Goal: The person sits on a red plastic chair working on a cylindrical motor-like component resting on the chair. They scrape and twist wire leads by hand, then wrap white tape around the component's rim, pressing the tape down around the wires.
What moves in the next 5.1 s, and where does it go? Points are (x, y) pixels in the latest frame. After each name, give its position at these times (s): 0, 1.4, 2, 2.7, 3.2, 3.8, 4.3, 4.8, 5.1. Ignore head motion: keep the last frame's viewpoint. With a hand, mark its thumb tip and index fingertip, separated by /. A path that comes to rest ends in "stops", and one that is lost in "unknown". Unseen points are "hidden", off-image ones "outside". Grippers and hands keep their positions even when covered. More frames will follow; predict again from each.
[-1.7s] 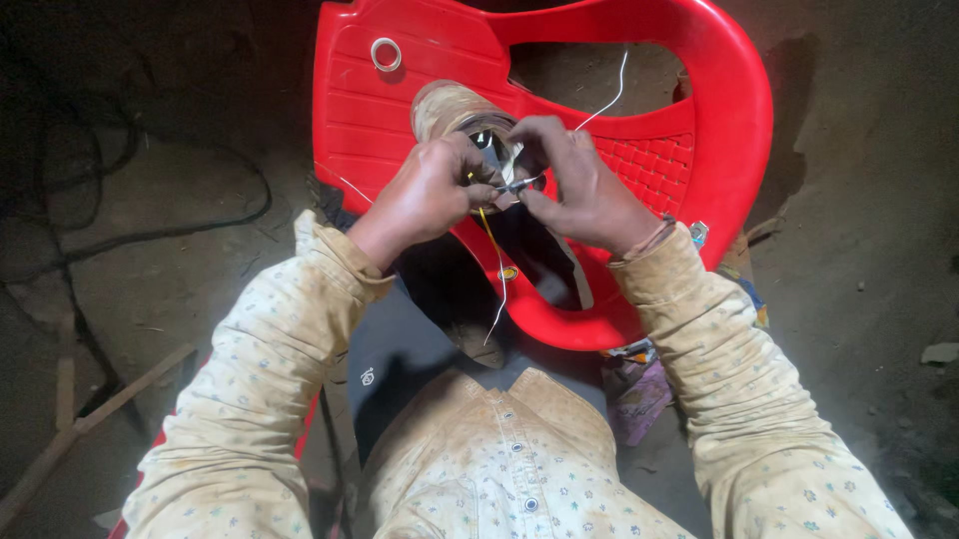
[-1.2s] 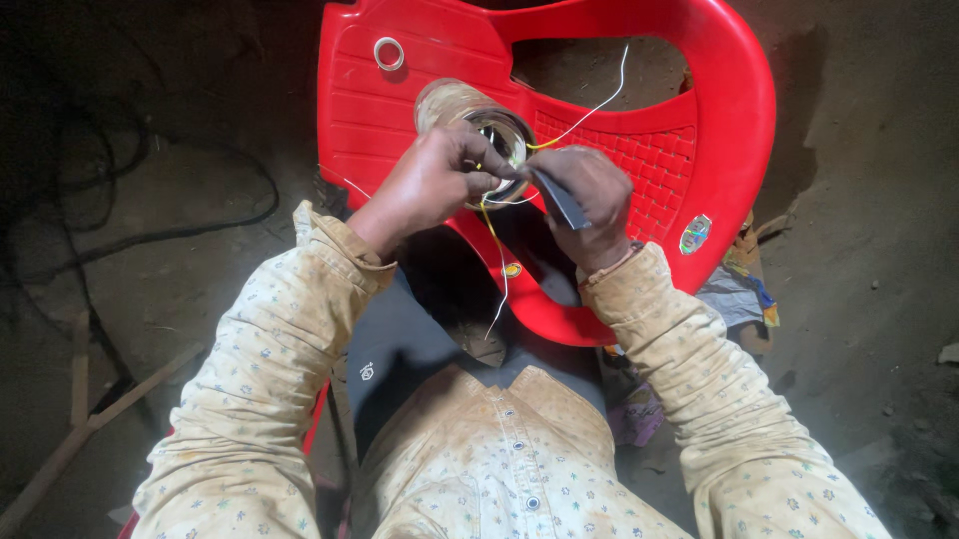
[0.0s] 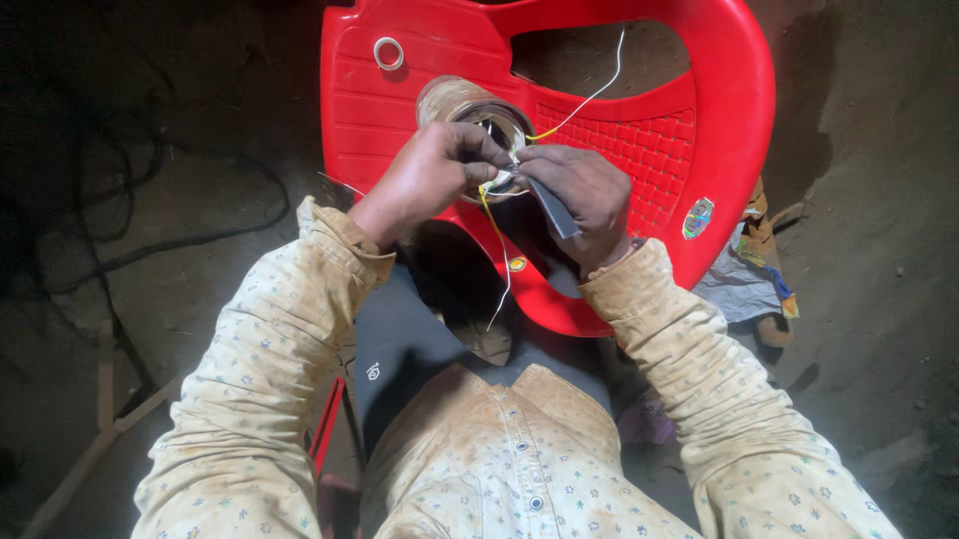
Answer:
dark grey tape strip: (550, 207) (560, 183) (499, 106) (562, 199) (517, 107) (513, 183) (559, 167) (510, 97) (504, 163)
left hand: (501, 170)/(512, 162) (509, 182)/(516, 175) (496, 181)/(501, 160) (508, 171)/(514, 168) (491, 159)/(502, 131) (511, 180)/(517, 180) (510, 164)/(518, 150) (488, 161)/(499, 137) (512, 173)/(518, 173)
right hand: (523, 180)/(525, 165) (526, 155)/(530, 146) (500, 134)/(499, 101) (523, 167)/(524, 152) (499, 126)/(522, 140) (519, 179)/(507, 127) (525, 138)/(535, 127) (487, 129)/(497, 120) (521, 171)/(509, 125)

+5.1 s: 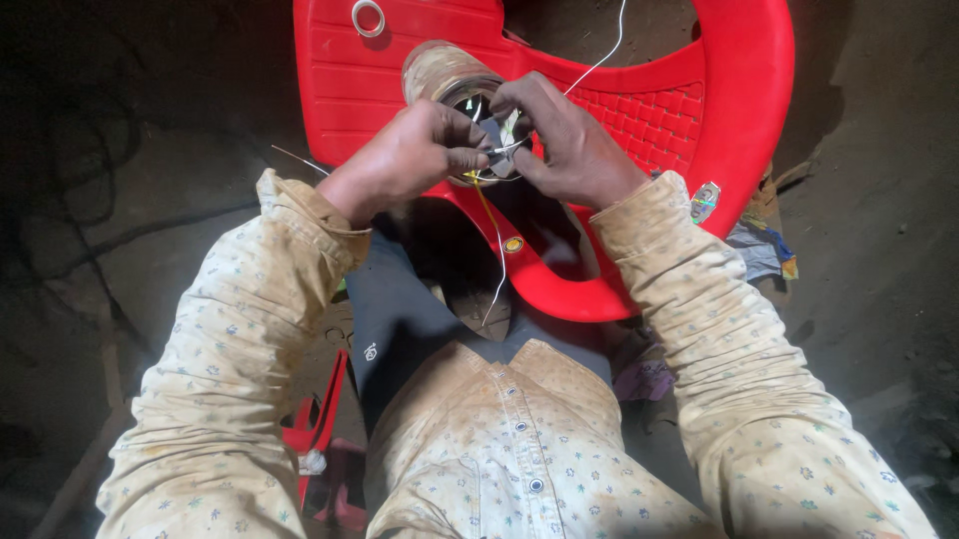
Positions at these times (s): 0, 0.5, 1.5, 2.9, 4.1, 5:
dark grey tape strip: (496, 147) (545, 191) (503, 167) (547, 172) (476, 123) (505, 147)
left hand: (505, 159)/(511, 157) (500, 143)/(505, 134) (501, 155)/(501, 160) (507, 144)/(512, 142) (477, 171)/(482, 152) (500, 167)/(487, 150)
right hand: (515, 154)/(500, 105) (516, 159)/(510, 141) (500, 157)/(486, 117) (519, 148)/(519, 130) (522, 186)/(506, 184) (494, 172)/(484, 147)

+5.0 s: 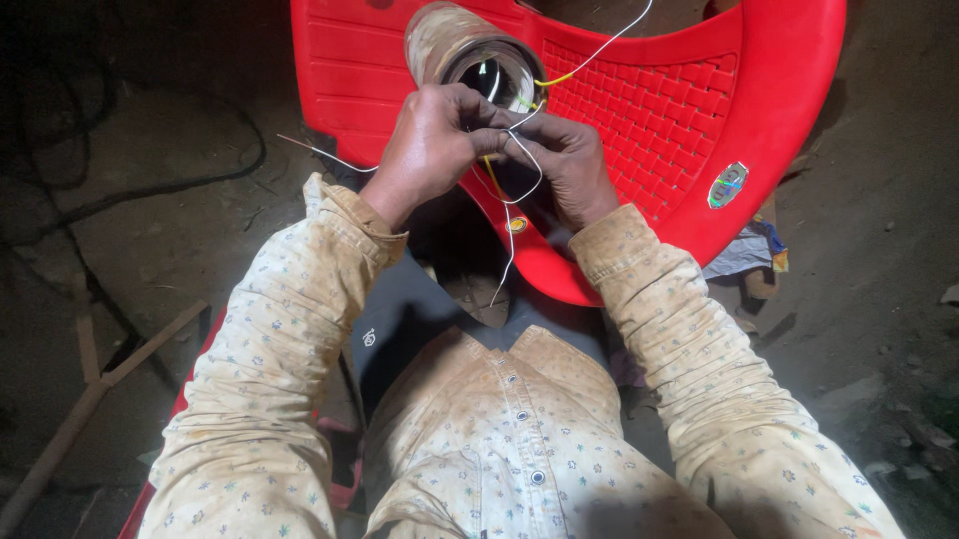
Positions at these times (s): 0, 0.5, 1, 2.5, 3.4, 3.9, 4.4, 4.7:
dark grey tape strip: (520, 117) (534, 131) (556, 132) (524, 157) (587, 170) (606, 160) (552, 144) (530, 148)
left hand: (513, 139)/(499, 120) (503, 131)/(496, 116) (503, 131)/(488, 119) (506, 160)/(492, 148) (526, 187)/(533, 183) (533, 172)/(555, 153) (530, 168)/(542, 162) (530, 146)/(530, 144)
right hand: (506, 144)/(497, 117) (548, 136)/(550, 119) (548, 118)/(525, 113) (542, 178)/(548, 156) (560, 147)/(569, 145) (579, 149)/(575, 155) (541, 155)/(524, 153) (535, 158)/(560, 118)

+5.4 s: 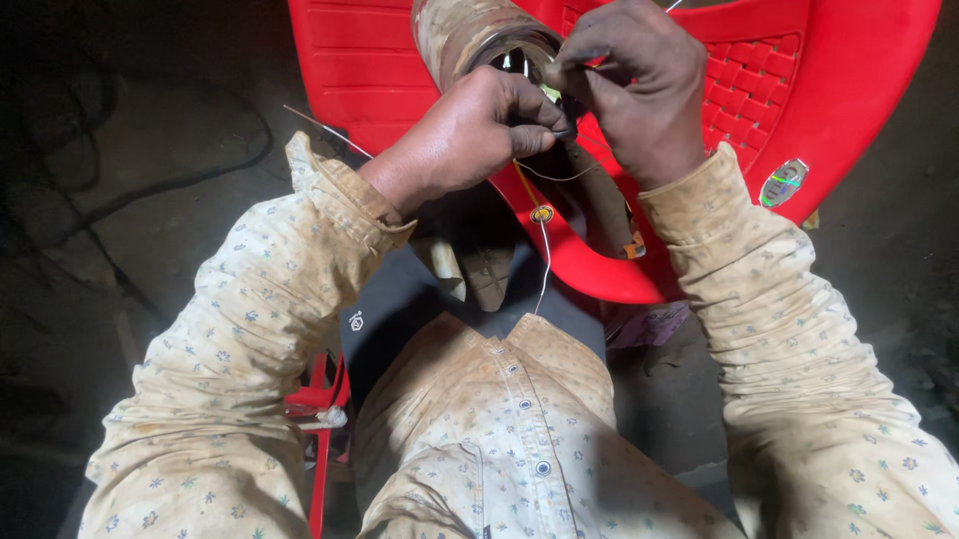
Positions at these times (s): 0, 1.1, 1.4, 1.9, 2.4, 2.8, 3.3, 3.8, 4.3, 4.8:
dark grey tape strip: (566, 102) (516, 107) (544, 157) (609, 159) (568, 121) (586, 133) (492, 60) (557, 157) (545, 175) (618, 170)
left hand: (558, 140)/(568, 128) (529, 145)/(525, 126) (534, 147)/(530, 128) (541, 140)/(533, 127) (539, 140)/(527, 130) (537, 133)/(518, 128) (542, 135)/(537, 117) (544, 147)/(533, 136) (551, 164)/(555, 166) (563, 186)/(573, 179)
right hand: (561, 85)/(566, 66) (538, 151)/(531, 99) (554, 156)/(551, 141) (567, 138)/(569, 150) (571, 151)/(563, 105) (570, 132)/(542, 105) (492, 95)/(490, 85) (575, 157)/(598, 136) (550, 175)/(559, 153) (589, 159)/(597, 148)

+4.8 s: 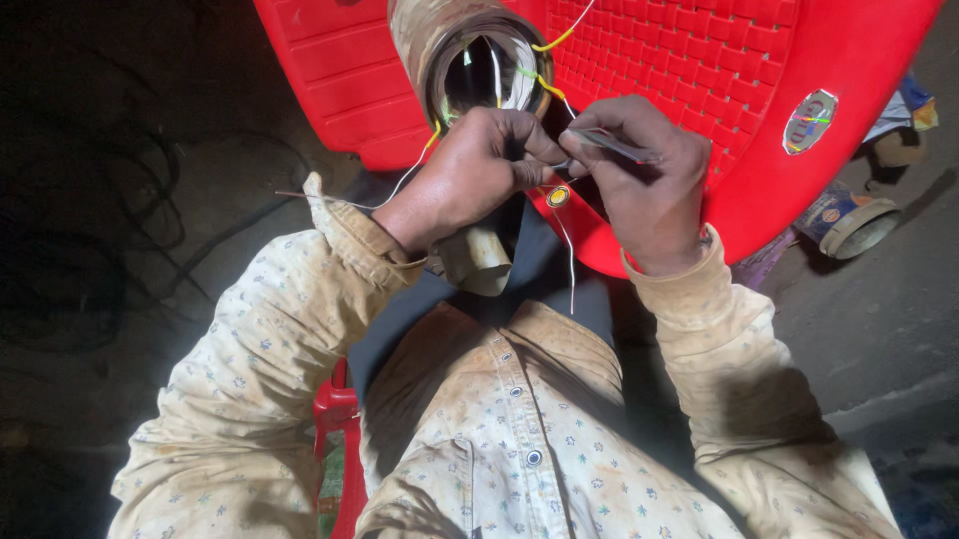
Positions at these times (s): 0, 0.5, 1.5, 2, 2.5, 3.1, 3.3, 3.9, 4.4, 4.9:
dark grey tape strip: (608, 145) (588, 121) (613, 122) (558, 162) (534, 209) (584, 138) (585, 132) (573, 111) (545, 149) (521, 136)
left hand: (556, 173)/(565, 163) (570, 172)/(569, 163) (572, 149)/(577, 112) (550, 154)/(554, 135) (550, 157)/(565, 142) (563, 160)/(583, 142) (577, 150)/(581, 142) (547, 147)/(553, 117) (529, 147)/(521, 129) (516, 133)/(510, 118)
right hand: (573, 141)/(580, 126) (567, 151)/(568, 135) (589, 127)/(579, 141) (586, 160)/(617, 116) (552, 182)/(544, 171) (588, 109)/(610, 107) (595, 113)/(617, 109) (559, 127)/(544, 122) (565, 131)/(568, 99) (543, 124)/(540, 105)

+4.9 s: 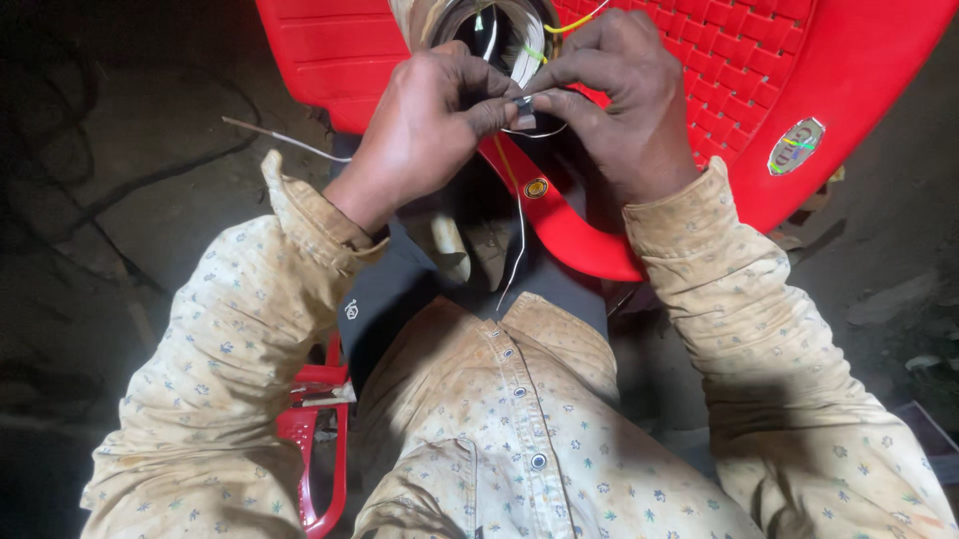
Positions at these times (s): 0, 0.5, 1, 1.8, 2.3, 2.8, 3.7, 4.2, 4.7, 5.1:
dark grey tape strip: (523, 115) (517, 165) (512, 32) (509, 93) (520, 171) (519, 144) (516, 102) (540, 173) (512, 51) (519, 97)
left hand: (519, 111)/(514, 95) (534, 92)/(539, 90) (535, 93)/(509, 68) (502, 89)/(499, 96) (503, 84)/(505, 100) (509, 91)/(503, 74) (508, 94)/(512, 94) (516, 84)/(518, 87) (497, 85)/(496, 58) (496, 96)/(487, 75)
right hand: (546, 107)/(548, 87) (523, 143)/(528, 125) (519, 38)/(525, 4) (525, 86)/(527, 70) (520, 116)/(510, 108) unknown

